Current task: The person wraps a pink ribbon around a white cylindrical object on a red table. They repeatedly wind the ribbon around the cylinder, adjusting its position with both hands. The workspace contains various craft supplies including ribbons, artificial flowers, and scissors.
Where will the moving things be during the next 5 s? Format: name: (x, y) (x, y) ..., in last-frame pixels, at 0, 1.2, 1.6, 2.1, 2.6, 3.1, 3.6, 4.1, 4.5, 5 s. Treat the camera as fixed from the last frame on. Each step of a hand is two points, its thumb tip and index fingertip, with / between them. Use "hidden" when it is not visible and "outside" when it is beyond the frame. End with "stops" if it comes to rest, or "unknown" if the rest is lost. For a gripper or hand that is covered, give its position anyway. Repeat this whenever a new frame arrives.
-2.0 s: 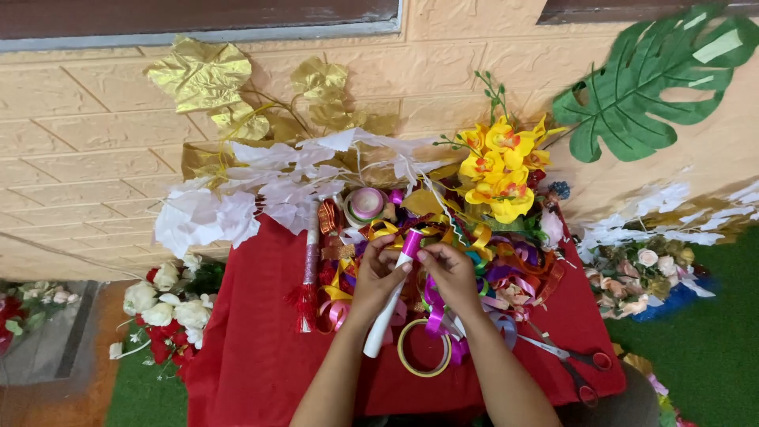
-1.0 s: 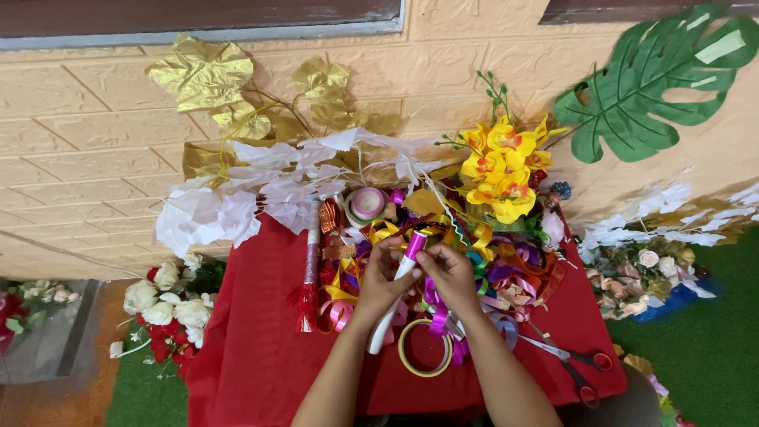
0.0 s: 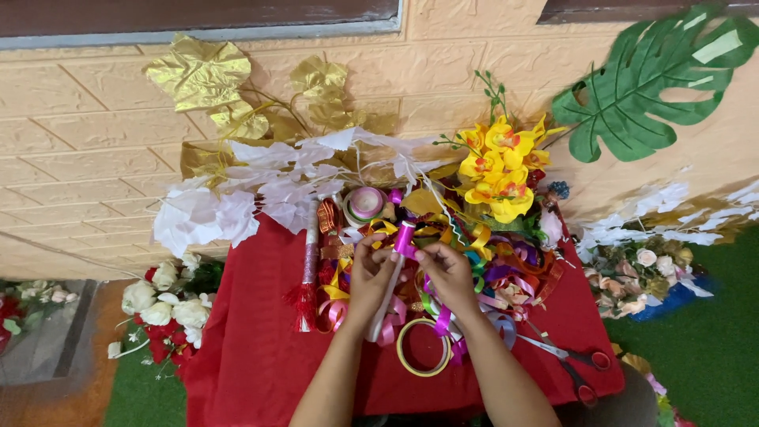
white cylindrical tube: (390, 282) (392, 283) (393, 285) (392, 277) (389, 278) (392, 282) (393, 275) (389, 273) (378, 273) (370, 270)
bright pink satin ribbon: (427, 282) (427, 282) (428, 283) (418, 261) (413, 260) (417, 268) (416, 263) (413, 255) (411, 255) (408, 266)
left hand: (398, 257)/(384, 236) (410, 263)/(387, 235) (407, 261)/(387, 236) (393, 255)/(386, 236) (386, 252)/(377, 236) (413, 267)/(399, 242) (408, 262)/(392, 238) (393, 255)/(386, 238) (377, 248)/(378, 239) (368, 250)/(367, 239)
right hand: (418, 257)/(417, 260) (417, 256)/(416, 259) (416, 256)/(416, 259) (416, 258)/(415, 259) (413, 261)/(414, 261) (412, 258)/(414, 258) (416, 257)/(415, 259) (418, 256)/(415, 258) (422, 256)/(417, 259) (428, 251)/(422, 242)

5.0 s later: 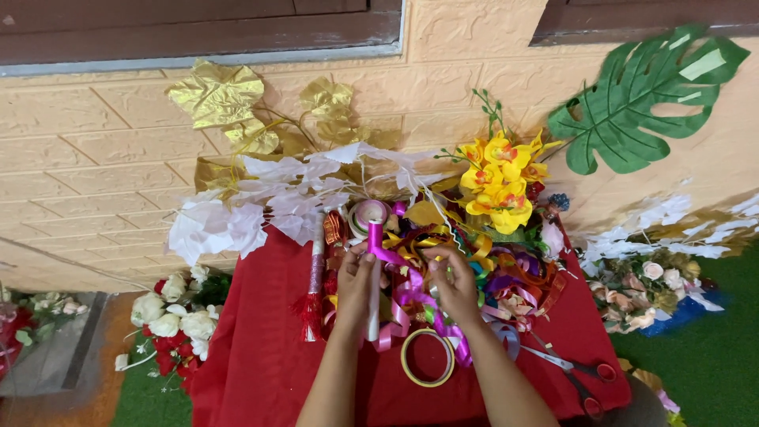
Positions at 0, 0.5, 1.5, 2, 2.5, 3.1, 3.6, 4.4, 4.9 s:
white cylindrical tube: (375, 280) (399, 275) (398, 276) (398, 274) (396, 281) stops
bright pink satin ribbon: (412, 275) (418, 290) (423, 275) (423, 275) (422, 277) (422, 281) (424, 284) stops
left hand: (373, 260)/(372, 249) (411, 273)/(400, 258) (410, 271)/(401, 251) (410, 268)/(399, 241) (405, 266)/(391, 239) (399, 265)/(387, 240) (396, 266)/(388, 243) (415, 277)/(391, 242) (413, 274)/(389, 238)
right hand: (431, 260)/(425, 252) (417, 270)/(427, 248) (410, 272)/(417, 261) (413, 272)/(415, 265) (412, 271)/(415, 269) (420, 266)/(416, 267) stops

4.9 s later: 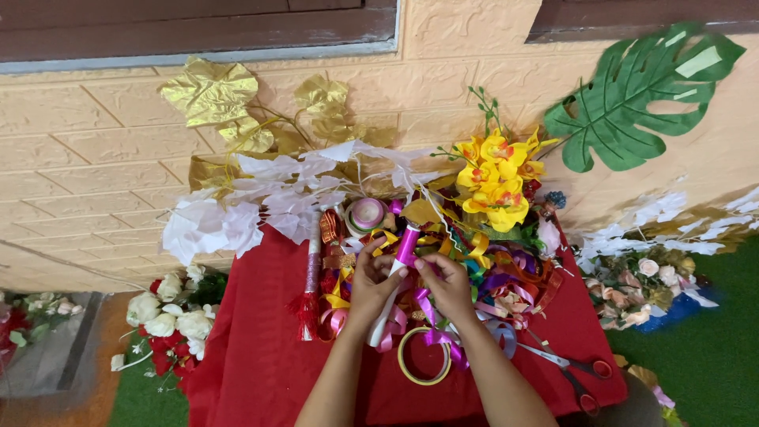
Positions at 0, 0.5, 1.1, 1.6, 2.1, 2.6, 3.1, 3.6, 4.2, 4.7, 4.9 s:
bright pink satin ribbon: (421, 286) (421, 285) (420, 285) (420, 286) (420, 285) (420, 285) (415, 266) (415, 267) (411, 267) stops
left hand: (410, 272)/(386, 237) (401, 266)/(385, 238) (393, 264)/(389, 243) (399, 266)/(390, 242) (396, 265)/(389, 243) (396, 267)/(390, 243) (401, 281)/(390, 242) (401, 277)/(390, 241) (392, 267)/(403, 272) (393, 257)/(403, 274) (396, 258)/(402, 274)

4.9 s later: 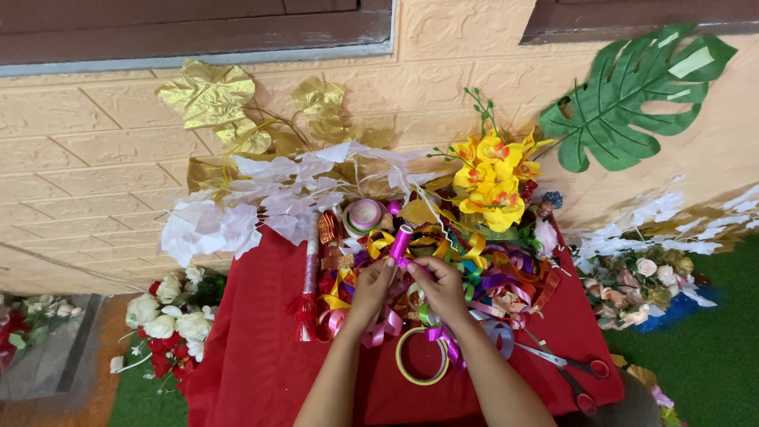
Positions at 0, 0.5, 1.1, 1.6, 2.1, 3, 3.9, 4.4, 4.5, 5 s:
left hand: (394, 258)/(400, 274) (407, 268)/(405, 273) (389, 259)/(400, 278) (394, 258)/(402, 279) (393, 258)/(403, 277) (388, 262)/(396, 273) (407, 274)/(397, 263) stops

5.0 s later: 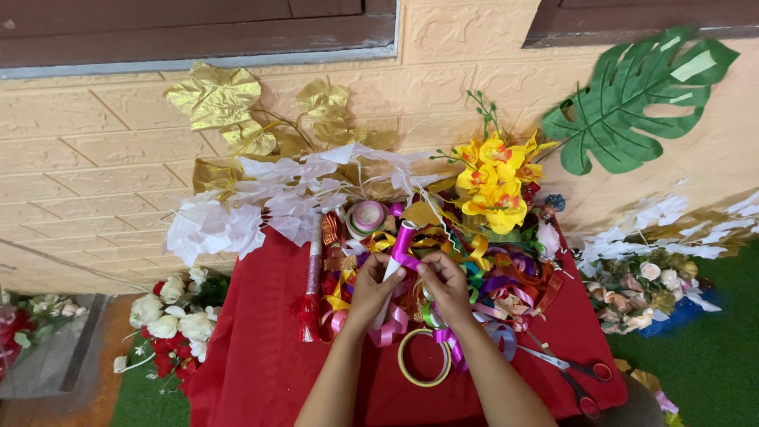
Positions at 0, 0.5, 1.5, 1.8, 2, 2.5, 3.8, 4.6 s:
left hand: (407, 270)/(398, 261) (405, 266)/(406, 261) (395, 264)/(404, 276) (394, 261)/(405, 275) (396, 261)/(405, 273) (395, 263)/(404, 275) (396, 261)/(406, 276) (399, 254)/(411, 268)

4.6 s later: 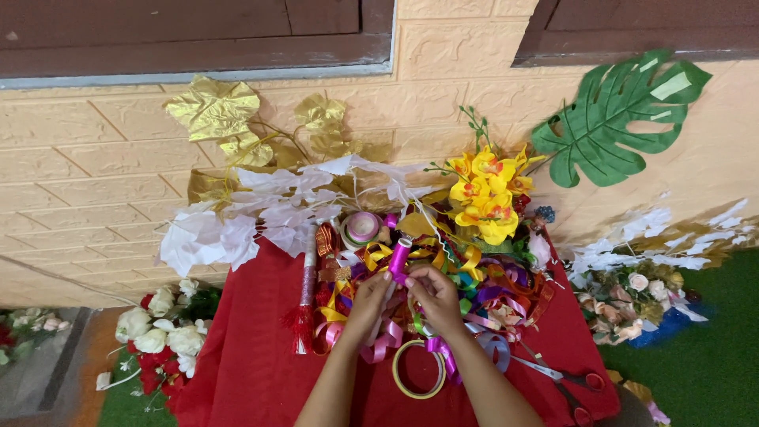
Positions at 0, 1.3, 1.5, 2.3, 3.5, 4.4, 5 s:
left hand: (394, 265)/(406, 278) (391, 272)/(396, 292) (391, 273)/(399, 292) (395, 273)/(401, 291) (399, 277)/(402, 292) (389, 272)/(398, 292) (395, 280)/(401, 290)

